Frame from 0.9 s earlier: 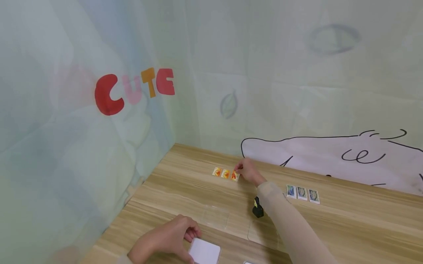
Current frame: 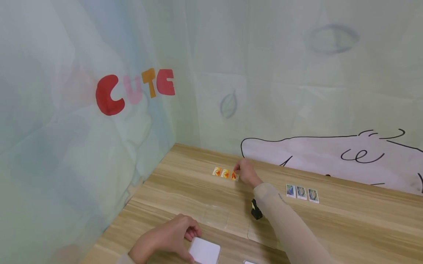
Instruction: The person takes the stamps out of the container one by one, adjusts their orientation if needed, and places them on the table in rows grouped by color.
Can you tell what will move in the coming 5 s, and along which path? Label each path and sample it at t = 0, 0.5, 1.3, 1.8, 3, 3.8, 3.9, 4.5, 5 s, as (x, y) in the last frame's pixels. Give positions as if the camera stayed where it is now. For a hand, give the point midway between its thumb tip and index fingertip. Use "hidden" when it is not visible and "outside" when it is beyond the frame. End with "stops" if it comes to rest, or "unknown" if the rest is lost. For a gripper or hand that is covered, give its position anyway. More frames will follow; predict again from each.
left hand: (190, 246) (190, 246) (190, 247) (192, 244) (226, 252) (235, 257) (235, 257) (239, 262) (239, 263)
right hand: (228, 171) (228, 170) (231, 169) (233, 171) (240, 185) (248, 194) (250, 196) (257, 208) (262, 219)

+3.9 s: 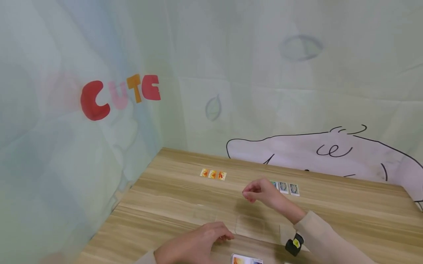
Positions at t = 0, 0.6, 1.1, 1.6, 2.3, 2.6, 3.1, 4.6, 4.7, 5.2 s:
left hand: (223, 251) (227, 256) (227, 257) (229, 258) (232, 260) stops
right hand: (235, 192) (243, 203) (247, 213) (251, 224) (253, 235) (253, 237) (252, 244) (250, 253) (249, 254) (246, 256)

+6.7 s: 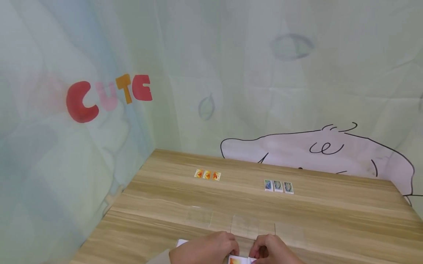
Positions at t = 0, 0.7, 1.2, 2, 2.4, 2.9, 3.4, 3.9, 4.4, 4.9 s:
blue-green stamp with white border: (253, 262) (253, 261) (253, 262) (254, 261) (255, 261) (256, 261) (256, 260) (257, 259) (258, 257) (261, 254)
right hand: (243, 258) (243, 258) (242, 257) (243, 255) (244, 255) (244, 253) (245, 249) (246, 248) (248, 245) (251, 241)

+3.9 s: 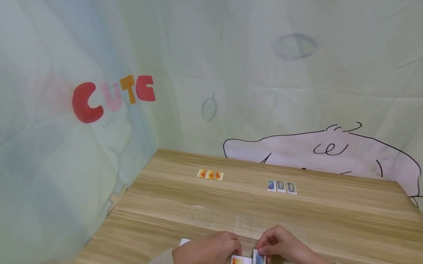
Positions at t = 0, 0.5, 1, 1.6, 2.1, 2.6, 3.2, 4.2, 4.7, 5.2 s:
blue-green stamp with white border: (260, 259) (261, 257) (264, 255) (269, 251) (276, 246) (281, 240) (287, 231) (294, 221) (299, 215) (303, 210)
right hand: (249, 248) (250, 245) (253, 241) (259, 237) (266, 233) (271, 228) (278, 220) (286, 212) (290, 207) (294, 203)

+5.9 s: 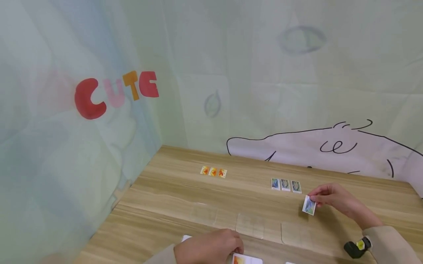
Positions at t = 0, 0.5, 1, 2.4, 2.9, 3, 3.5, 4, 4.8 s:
blue-green stamp with white border: (309, 205) (313, 203) (314, 201) (314, 195) (313, 192) (312, 191) (311, 189) stops
right hand: (300, 198) (303, 196) (304, 194) (304, 189) (303, 186) (304, 185) (302, 183) (301, 183) (298, 182)

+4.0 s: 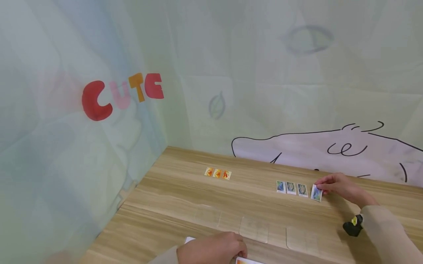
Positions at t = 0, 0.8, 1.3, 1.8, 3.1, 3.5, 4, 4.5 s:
right hand: (307, 186) (304, 185) (303, 185) (301, 185) (301, 185) (301, 184) (300, 182) (299, 182)

